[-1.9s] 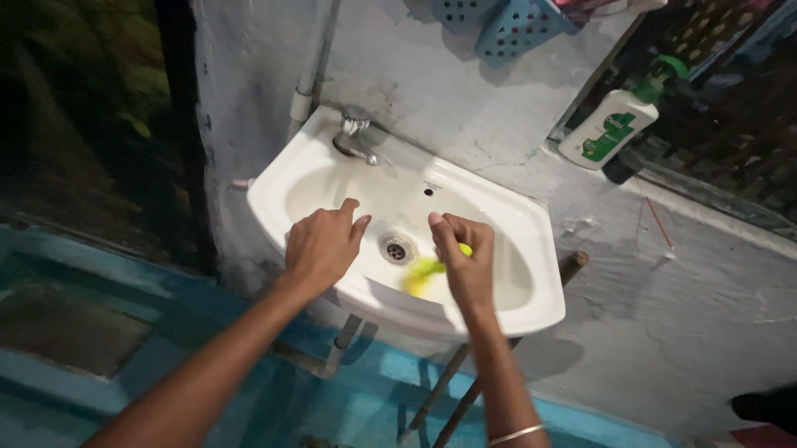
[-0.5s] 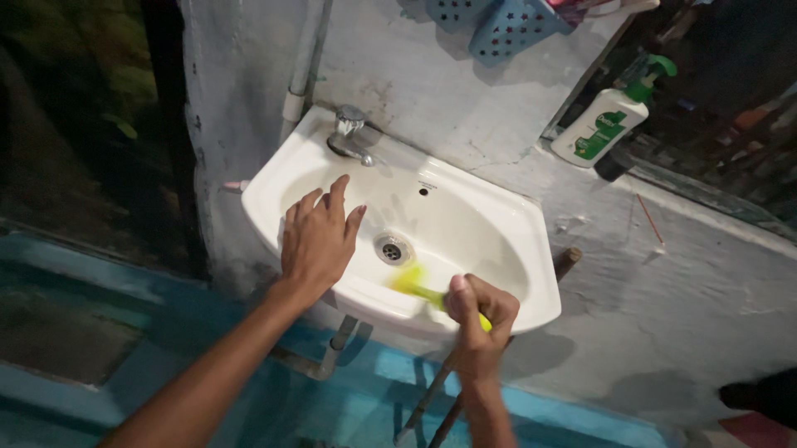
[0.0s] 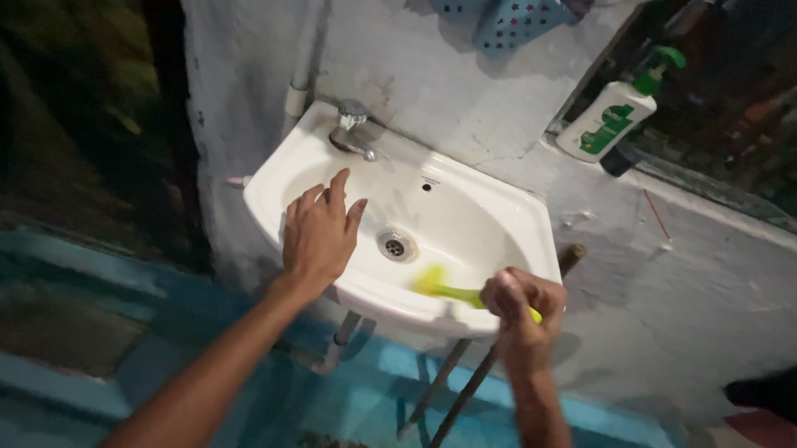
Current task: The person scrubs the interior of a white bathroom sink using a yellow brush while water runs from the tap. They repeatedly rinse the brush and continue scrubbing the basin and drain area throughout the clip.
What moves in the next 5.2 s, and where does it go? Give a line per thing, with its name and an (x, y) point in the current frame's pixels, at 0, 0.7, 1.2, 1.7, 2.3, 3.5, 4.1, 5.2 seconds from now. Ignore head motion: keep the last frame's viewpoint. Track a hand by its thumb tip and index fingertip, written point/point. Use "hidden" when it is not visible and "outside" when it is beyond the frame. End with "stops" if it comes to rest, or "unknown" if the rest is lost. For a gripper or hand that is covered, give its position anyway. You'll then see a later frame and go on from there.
yellow scrub brush: (468, 295) (383, 245) (383, 249) (427, 267) (443, 232) (509, 247) (497, 236) (490, 280)
left hand: (363, 204)/(342, 169) (351, 196)/(327, 159) (351, 197)/(328, 159) (352, 201)/(327, 159) (351, 208)/(325, 159) (351, 217)/(329, 161) stops
right hand: (499, 271)/(510, 312) (427, 222)/(431, 250) (417, 226)/(422, 256) (456, 240)/(459, 269) (455, 238)/(462, 226) (548, 270)/(523, 248) (556, 258)/(518, 241) (533, 287)/(509, 279)

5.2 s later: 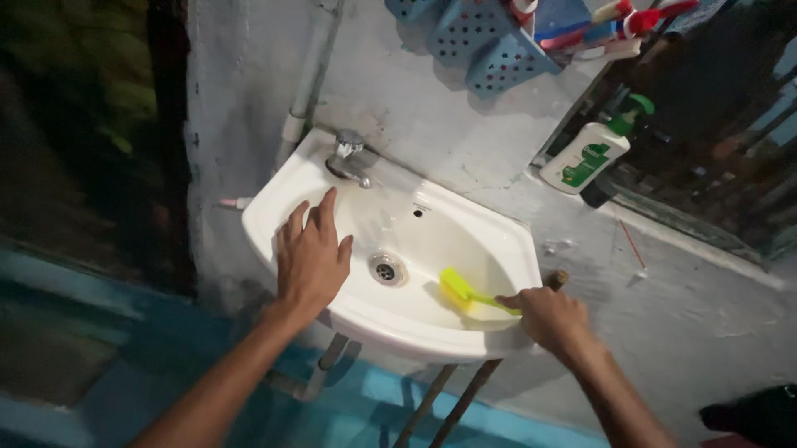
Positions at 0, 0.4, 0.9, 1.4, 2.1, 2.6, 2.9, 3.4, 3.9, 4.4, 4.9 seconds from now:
yellow scrub brush: (483, 300) (411, 299) (411, 249) (410, 244) (391, 230) (423, 212) (368, 197) (329, 199) (334, 204) (348, 185) (344, 181)
chrome tap knob: (350, 142) (350, 142) (348, 146) hidden hidden (362, 125) (345, 141) stops
left hand: (350, 241)/(330, 188) (346, 246)/(330, 197) (338, 163)/(342, 154) (359, 142)/(363, 134) (368, 129)/(356, 122) (364, 148)/(366, 113) (317, 163)/(303, 128) (278, 143)/(246, 116) (291, 159)/(250, 120) (303, 164)/(268, 123) (310, 169)/(282, 124)
right hand: (525, 306)/(501, 299) (466, 317)/(435, 297) (447, 286)/(437, 256) (439, 273)/(430, 249) (422, 251)/(414, 229) (453, 252)/(449, 216) (408, 248)/(397, 207) (372, 243)/(356, 212) (367, 250)/(349, 217) (375, 225)/(362, 196) (368, 226)/(357, 192)

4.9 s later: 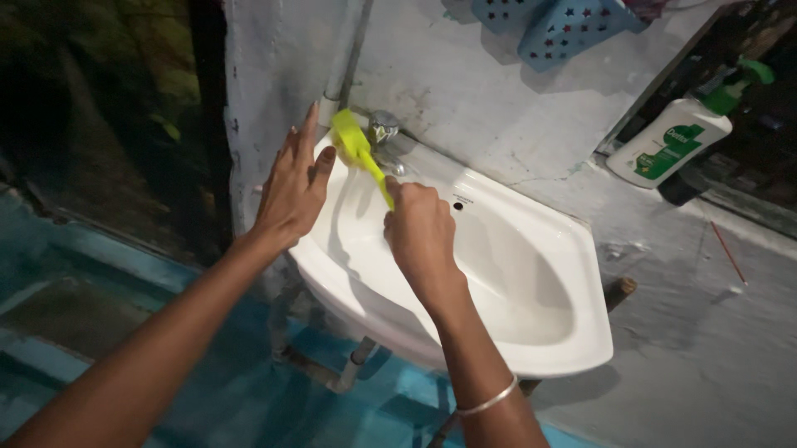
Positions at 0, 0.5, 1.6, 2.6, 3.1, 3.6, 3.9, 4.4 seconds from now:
yellow scrub brush: (371, 165) (366, 175) (458, 202) (575, 244) (531, 244) (480, 229) (500, 244) (468, 278)
left hand: (336, 151)/(313, 103) (337, 155)/(308, 105) (353, 170)/(326, 124) (351, 168)/(327, 122) (348, 167)/(327, 123) (348, 174)/(337, 134) stops
right hand: (394, 216)/(385, 178) (396, 225)/(383, 190) (469, 234)/(474, 219) (575, 276)/(583, 268) (533, 281)/(540, 265) (487, 274)/(497, 247) (495, 274)/(506, 258) (478, 305)/(483, 303)

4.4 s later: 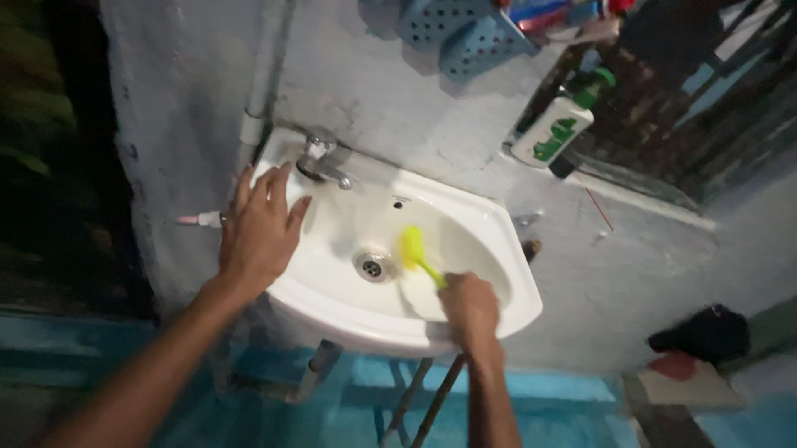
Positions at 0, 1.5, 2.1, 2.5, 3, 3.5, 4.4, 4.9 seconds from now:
yellow scrub brush: (428, 268) (349, 264) (347, 240) (295, 190) (291, 186) (324, 283) (470, 282) (340, 268)
left hand: (309, 201)/(287, 162) (296, 194)/(277, 160) (250, 173)/(222, 136) (219, 174)/(175, 128) (235, 178)/(190, 131) (309, 210)/(297, 169) (308, 211)/(295, 187) (308, 224)/(299, 194)
right hand: (443, 289)/(445, 286) (372, 288)/(369, 272) (374, 299)/(381, 258) (325, 257)/(314, 209) (315, 259)/(317, 210) (360, 316)/(365, 292) (488, 291)/(492, 291) (379, 290)/(373, 273)

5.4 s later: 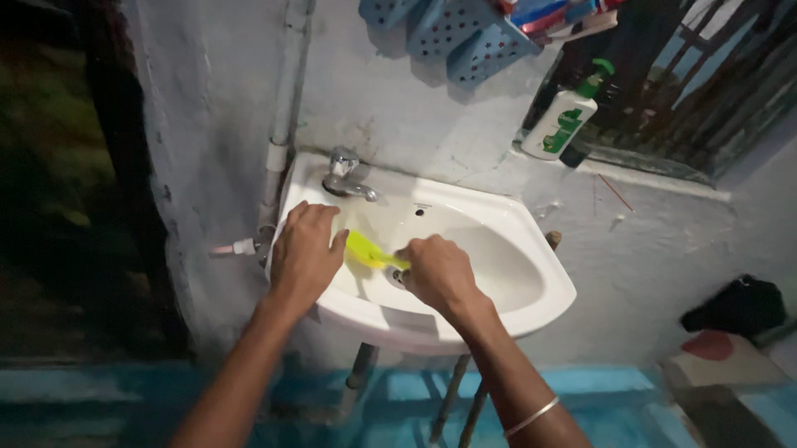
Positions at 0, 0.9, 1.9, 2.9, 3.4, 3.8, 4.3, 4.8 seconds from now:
yellow scrub brush: (386, 258) (493, 237) (435, 216) (402, 209) (341, 210) (344, 199) (336, 192) (342, 201)
left hand: (344, 233)/(336, 209) (343, 237)/(334, 206) (340, 244)/(335, 213) (332, 205)/(290, 164) (318, 209)/(286, 164) (316, 208)/(283, 163) (316, 206)/(280, 163) (320, 201)/(288, 164)
right hand: (419, 274)/(408, 261) (506, 263)/(509, 250) (450, 245)/(453, 230) (418, 257)/(426, 223) (368, 246)/(353, 220) (362, 227)/(356, 203) (361, 215)/(353, 196) (361, 227)/(356, 213)

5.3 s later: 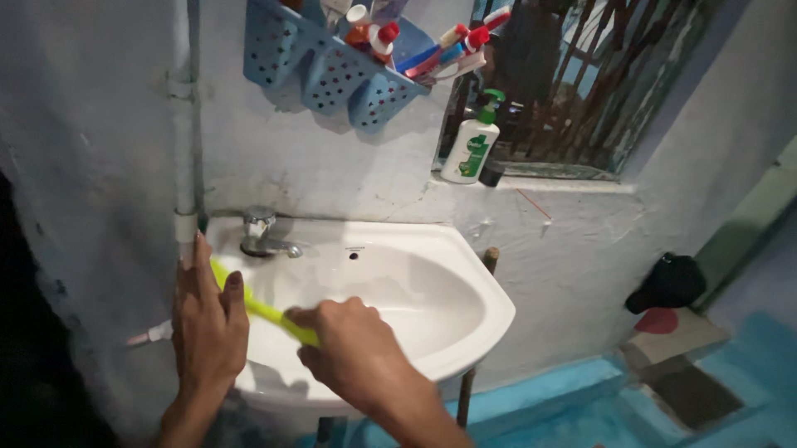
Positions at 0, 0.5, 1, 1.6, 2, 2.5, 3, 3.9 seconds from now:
yellow scrub brush: (261, 309) (323, 359) (313, 325) (279, 347) (284, 354) (403, 353) (394, 349) (376, 326)
left hand: (238, 276)/(195, 237) (245, 283)/(203, 240) (249, 289)/(206, 239) (248, 300)/(212, 254) (260, 300)/(233, 257) (253, 300)/(240, 268) (268, 305)/(252, 271) (267, 300)/(262, 277)
right hand: (310, 355)/(289, 318) (375, 390)/(359, 354) (337, 357)/(339, 340) (319, 369)/(308, 344) (324, 366)/(308, 350) (442, 350)/(439, 355) (435, 336)/(435, 342) (407, 335)/(403, 322)

